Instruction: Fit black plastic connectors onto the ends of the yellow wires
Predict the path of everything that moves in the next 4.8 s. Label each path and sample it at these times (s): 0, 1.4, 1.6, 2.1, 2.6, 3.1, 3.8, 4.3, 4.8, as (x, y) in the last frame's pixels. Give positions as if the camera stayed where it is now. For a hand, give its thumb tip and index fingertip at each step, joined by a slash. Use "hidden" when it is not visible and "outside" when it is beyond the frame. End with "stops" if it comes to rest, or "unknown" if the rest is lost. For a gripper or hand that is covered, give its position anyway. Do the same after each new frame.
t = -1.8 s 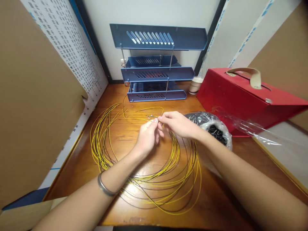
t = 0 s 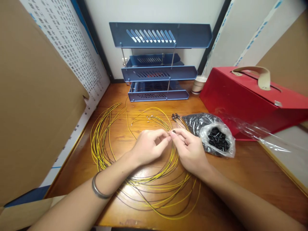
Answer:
yellow wire with metal terminal: (166, 133) (168, 136) (168, 135) (170, 137) (169, 136) (169, 137) stops
left hand: (170, 139)/(168, 143) (166, 140)/(162, 144) (167, 139)/(167, 140) (168, 140)/(166, 144) (168, 139)/(168, 142) (168, 140)/(170, 141) (168, 142)/(169, 143) (167, 143)/(167, 145) (170, 142)/(170, 143)

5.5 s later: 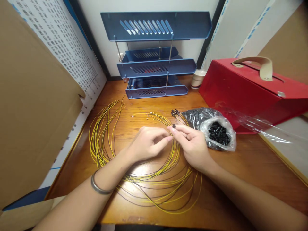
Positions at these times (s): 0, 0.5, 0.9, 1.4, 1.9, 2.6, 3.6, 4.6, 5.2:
yellow wire with metal terminal: (168, 139) (160, 158) (158, 162) (157, 166) (152, 171) (152, 172) stops
small black plastic connector: (174, 126) (177, 123) (175, 126) (172, 127) (181, 120) (175, 126) (177, 124) (171, 128) (172, 128)
left hand: (171, 139)/(167, 144) (171, 142)/(166, 147) (169, 138)/(168, 142) (169, 137)/(172, 135) (169, 137)/(169, 139) (170, 136)/(172, 136) (170, 135)/(170, 129) (166, 130)/(168, 130) (166, 130)/(168, 130)
right hand: (170, 129)/(166, 130) (175, 125)/(169, 126) (171, 130)/(166, 129) (170, 131)/(162, 128) (179, 124)/(173, 120) (173, 131)/(166, 129) (175, 128)/(168, 129) (172, 129)/(171, 138) (173, 129)/(171, 138)

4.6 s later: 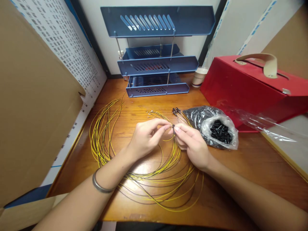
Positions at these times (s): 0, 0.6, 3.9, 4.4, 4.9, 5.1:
yellow wire with metal terminal: (153, 172) (153, 172) (155, 190) stops
left hand: (168, 128)/(170, 128) (168, 128)/(170, 128) (181, 132)/(176, 138) (181, 133)/(177, 138) (180, 134)/(178, 139) (181, 137)/(181, 143)

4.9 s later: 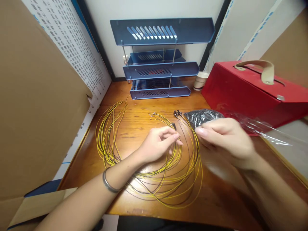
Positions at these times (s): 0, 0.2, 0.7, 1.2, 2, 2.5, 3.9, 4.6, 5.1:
yellow wire with metal terminal: (155, 189) (157, 189) (158, 189) (159, 191) (164, 170) (186, 164) hidden hidden hidden
small black plastic connector: (174, 126) (177, 129) (178, 128) (177, 129) (198, 98) (180, 110) hidden hidden hidden
left hand: (181, 135)/(178, 140) (182, 138)/(181, 144) (175, 133)/(175, 130) (173, 131)/(175, 131) (192, 156)/(190, 149) (197, 217)/(170, 200) (135, 132)/(137, 126) (152, 116)/(151, 112) (150, 115)/(150, 115)

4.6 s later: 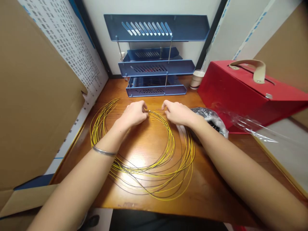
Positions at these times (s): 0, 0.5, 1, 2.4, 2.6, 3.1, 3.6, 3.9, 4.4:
yellow wire with metal terminal: hidden hidden hidden (161, 137) (157, 137) (153, 139) (150, 143) (159, 148) (163, 144)
left hand: (147, 114)/(146, 110) (145, 113)/(145, 113) (145, 114)/(145, 114) (167, 117)/(170, 125) (163, 117)/(161, 129) (163, 116)/(168, 127) (166, 118)/(168, 129) (173, 123)/(171, 138) (172, 123)/(170, 138)
right hand: (165, 111)/(163, 111) (162, 117)/(163, 119) (163, 115)/(165, 117) (157, 109)/(154, 99) (158, 113)/(156, 117) (155, 111)/(164, 123) (156, 113)/(165, 125) (158, 108)/(172, 117) (158, 111)/(161, 117)

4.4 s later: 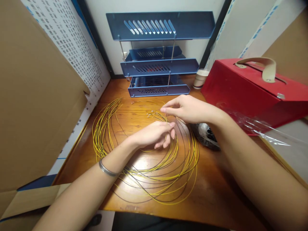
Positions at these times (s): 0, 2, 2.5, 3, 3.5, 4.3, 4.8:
yellow wire with metal terminal: (166, 145) (174, 130) (174, 130) (174, 127) (165, 121) (153, 105) (171, 137)
left hand: (175, 123)/(173, 140) (179, 135)/(178, 144) (179, 134)/(177, 143) (178, 130)/(173, 143) (174, 127)/(164, 135) (109, 94)/(111, 101) (144, 109)/(146, 108)

